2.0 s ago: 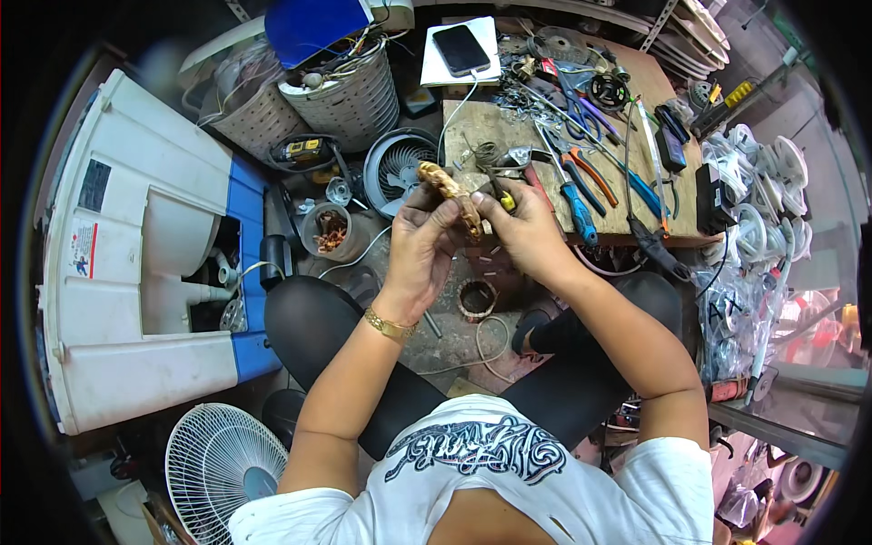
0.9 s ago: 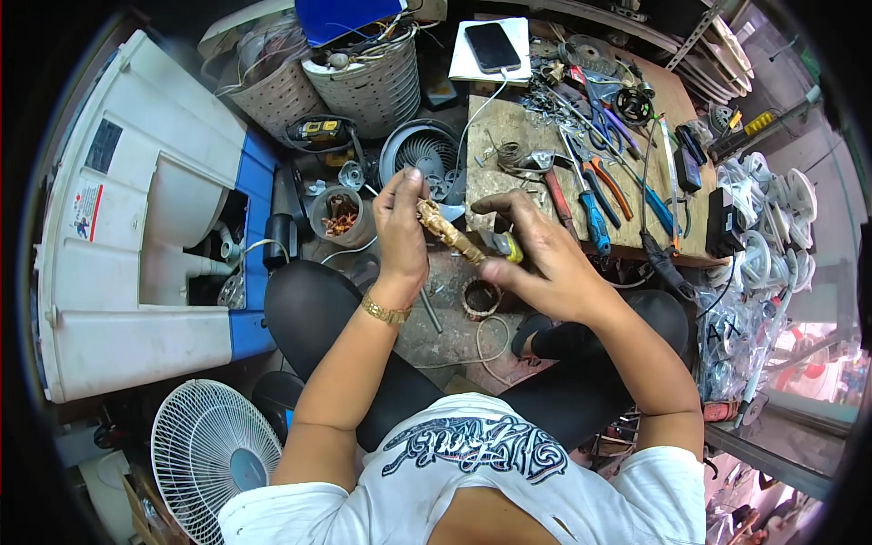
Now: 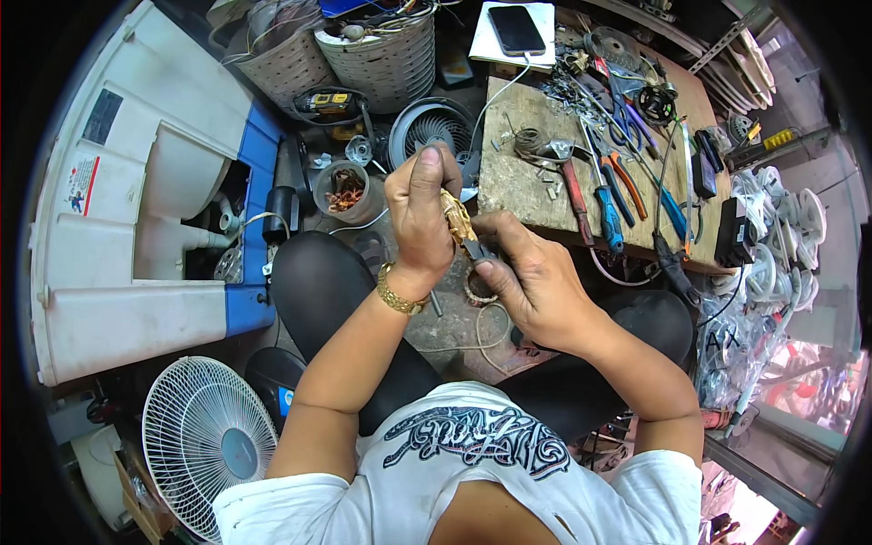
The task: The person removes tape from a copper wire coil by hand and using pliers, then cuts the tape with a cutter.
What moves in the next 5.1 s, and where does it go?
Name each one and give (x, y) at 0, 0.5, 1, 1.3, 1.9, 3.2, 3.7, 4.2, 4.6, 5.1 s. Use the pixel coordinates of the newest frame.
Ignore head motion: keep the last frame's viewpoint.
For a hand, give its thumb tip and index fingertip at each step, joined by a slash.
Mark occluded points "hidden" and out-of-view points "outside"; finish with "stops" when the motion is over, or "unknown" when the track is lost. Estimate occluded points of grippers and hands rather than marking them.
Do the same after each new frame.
copper wire coil: (456, 221) (452, 223) (515, 217) (506, 238) (498, 223) (603, 208) (548, 211) (517, 214) (533, 195) (495, 189)
yellow and black utility knife: (481, 253) (477, 246) (574, 206) (560, 219) (547, 234) (654, 195) (622, 208) (591, 220) (618, 197) (568, 234)
left hand: (423, 150)/(445, 195) (410, 157)/(435, 196) (503, 200)/(499, 153) (495, 205)/(507, 182) (450, 158)/(471, 164) (429, 181)/(430, 186) (481, 197)/(479, 143) (502, 225)/(502, 201) (488, 173)/(471, 152) (459, 165)/(487, 161)
right hand: (476, 268)/(475, 227) (474, 264)/(476, 226) (532, 204)/(529, 187) (515, 225)/(519, 204) (527, 240)/(522, 208) (617, 194)/(620, 180) (574, 214)/(574, 186) (543, 232)/(545, 217) (569, 187)/(565, 190) (530, 222)/(537, 215)

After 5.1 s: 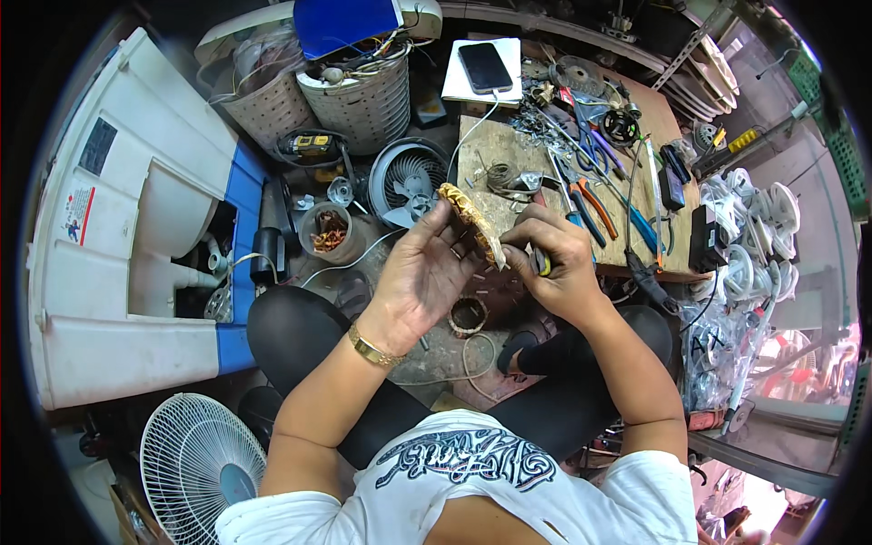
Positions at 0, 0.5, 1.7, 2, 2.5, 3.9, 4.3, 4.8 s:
copper wire coil: (471, 225) (467, 201) (428, 195) (418, 191) (437, 191) (461, 182) (435, 191) (450, 184)
yellow and black utility knife: (540, 260) (503, 248) (554, 252) (530, 246) (528, 239) (498, 236) (481, 225) (539, 181)
left hand: (438, 205)/(463, 200) (457, 229)/(461, 203) (435, 195)/(429, 184) (421, 192)/(413, 179) (457, 209)/(445, 187) (486, 236)/(474, 207) (476, 232)/(454, 210) (449, 198)/(443, 172)
right hand: (505, 252)/(510, 246) (495, 262)/(503, 207) (555, 207)/(532, 183) (535, 208)/(515, 214) (526, 214)/(518, 211) (486, 250)/(491, 196) (470, 240)/(477, 199) (537, 177)/(529, 165)

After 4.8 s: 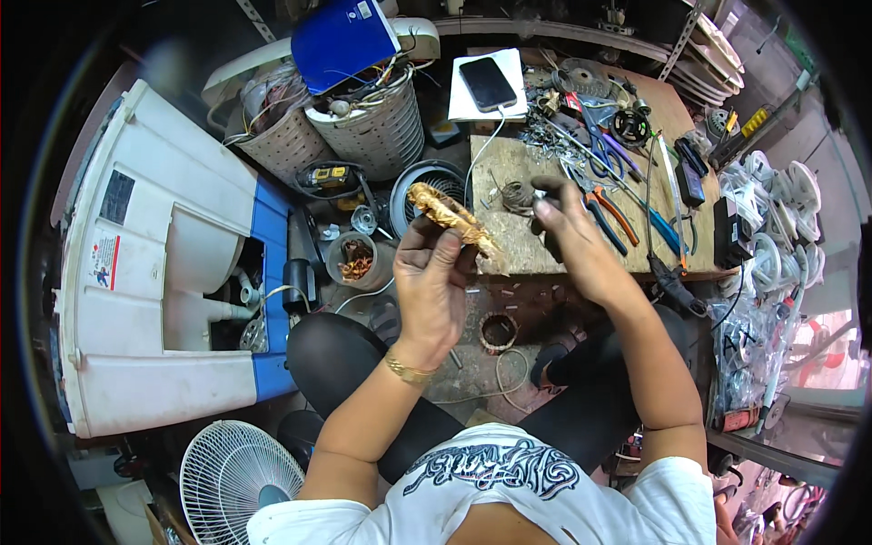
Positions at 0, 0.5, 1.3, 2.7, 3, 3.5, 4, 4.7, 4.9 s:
copper wire coil: (454, 219) (467, 221) (445, 210) (452, 200) (442, 208) (466, 210) (463, 209) (451, 212) (455, 213)
yellow and black utility knife: (544, 204) (511, 251) (486, 245) (503, 237) (498, 239) (541, 272) (510, 238) stops
left hand: (453, 234)/(447, 207) (458, 234)/(465, 213) (463, 238)/(455, 210) (472, 228)/(452, 203) (479, 236)/(449, 205) (487, 240)/(473, 204) (497, 240)/(487, 216) (485, 242)/(472, 210) (487, 242)/(475, 216)
right hand: (540, 202)/(534, 187) (507, 266)/(506, 215) (488, 260)/(483, 215) (500, 246)/(494, 206) (500, 245)/(496, 215) (526, 231)/(507, 251) (508, 249)/(508, 203) (500, 257)/(497, 213) (503, 250)/(501, 211)

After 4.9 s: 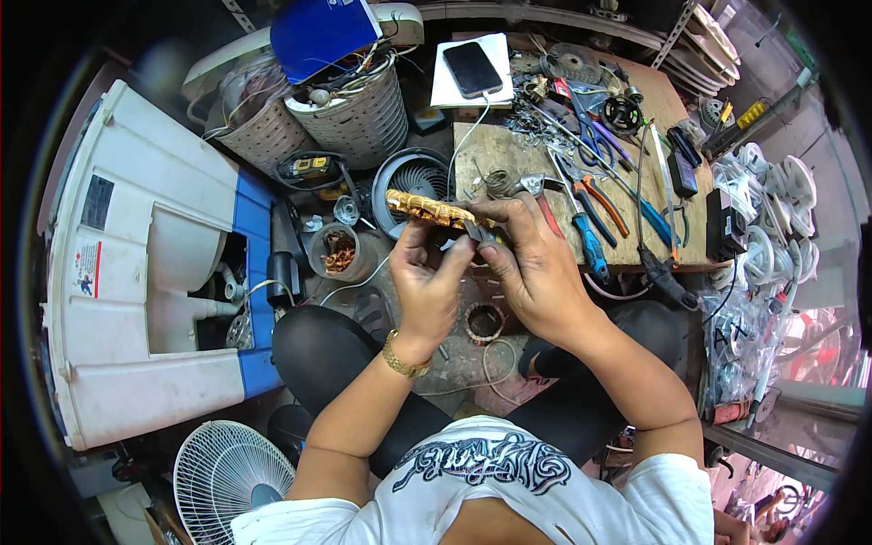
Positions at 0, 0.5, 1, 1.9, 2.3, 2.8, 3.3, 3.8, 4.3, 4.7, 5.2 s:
copper wire coil: (431, 210) (417, 206) (414, 209) (413, 200) (404, 184) (390, 185) (411, 181) (402, 179) (408, 183) (423, 187) (426, 185)
yellow and black utility knife: (486, 238) (479, 248) (475, 255) (461, 227) (544, 244) (509, 228) (517, 221) (501, 219) (513, 211) (536, 194) (513, 201)
left hand: (466, 241)/(453, 212) (466, 239)/(450, 214) (452, 244)/(443, 215) (449, 221)/(444, 206) (411, 185)/(412, 172) (383, 188)/(381, 173) (405, 186)/(404, 169) (394, 178)/(406, 170) (401, 180)/(414, 177) (431, 189)/(438, 179) (450, 199)/(443, 183)
right hand: (483, 250)/(480, 207) (479, 260)/(479, 217) (474, 270)/(473, 221) (465, 241)/(470, 214) (538, 207)/(515, 196) (508, 197)/(486, 214) (518, 195)/(491, 203) (500, 212)/(484, 201) (513, 192)/(495, 190) (529, 180)/(526, 171) (502, 228)/(500, 175)

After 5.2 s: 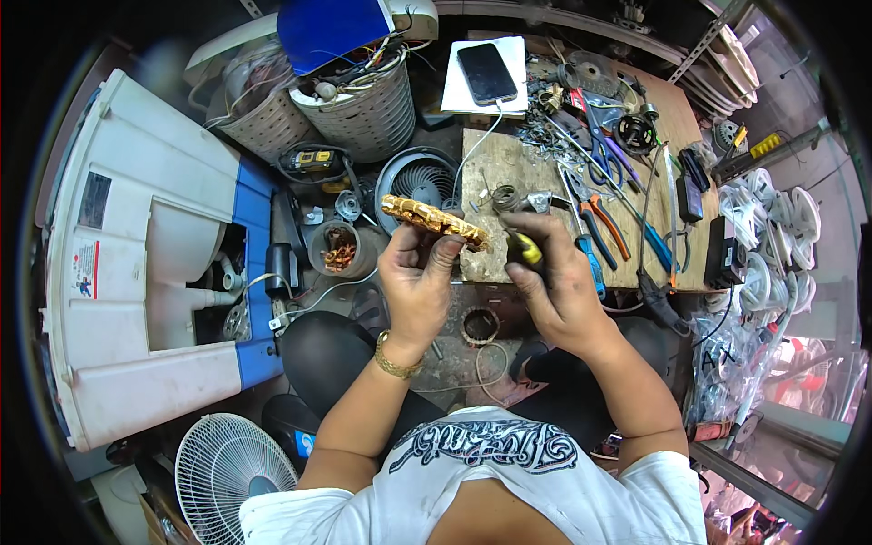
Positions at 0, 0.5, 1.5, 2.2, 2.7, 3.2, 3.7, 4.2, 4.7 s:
copper wire coil: (435, 221) (418, 220) (407, 220) (450, 213) (432, 211) (465, 221) (472, 211) (449, 204) (437, 208)
yellow and black utility knife: (522, 247) (481, 256) (467, 262) (503, 245) (484, 249) (519, 231) (499, 253) (485, 244) (491, 250)
left hand: (458, 240)/(452, 218) (457, 249)/(443, 219) (448, 252)/(435, 220) (469, 233)/(465, 212) (458, 231)/(448, 206) (461, 227)/(473, 196) (483, 245)/(482, 206) (480, 248)/(458, 200) (475, 244)/(451, 203)
right hand: (508, 272)/(511, 219) (486, 283)/(477, 218) (468, 282)/(461, 233) (495, 242)/(484, 210) (482, 267)/(481, 212) (518, 248)/(513, 208) (499, 265)/(496, 220) (487, 258)/(486, 225) (486, 262)/(485, 225)

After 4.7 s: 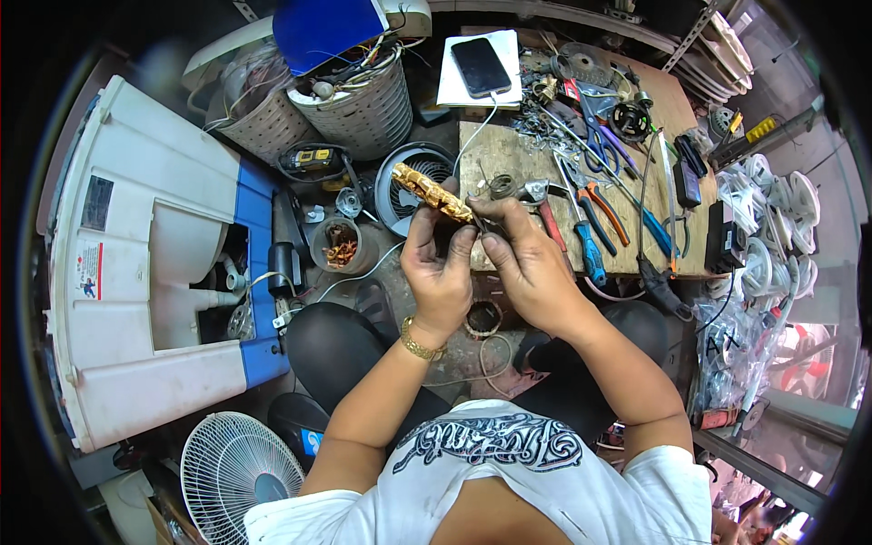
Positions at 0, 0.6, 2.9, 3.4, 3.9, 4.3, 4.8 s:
copper wire coil: (433, 193) (425, 196) (465, 214) (472, 204) (461, 194) (451, 186) (450, 191)
yellow and black utility knife: (488, 232) (480, 232) (517, 210) (492, 242) (486, 235) (480, 228) (496, 254)
left hand: (472, 227)/(447, 188) (471, 230)/(446, 192) (458, 222)/(472, 183) (453, 227)/(475, 202) (463, 224)/(471, 190) stops
right hand: (483, 243)/(481, 207) (481, 243)/(478, 210) (507, 238)/(516, 196) (484, 260)/(489, 190) (486, 253)/(482, 196) (483, 244)/(481, 204) (490, 237)/(474, 220)

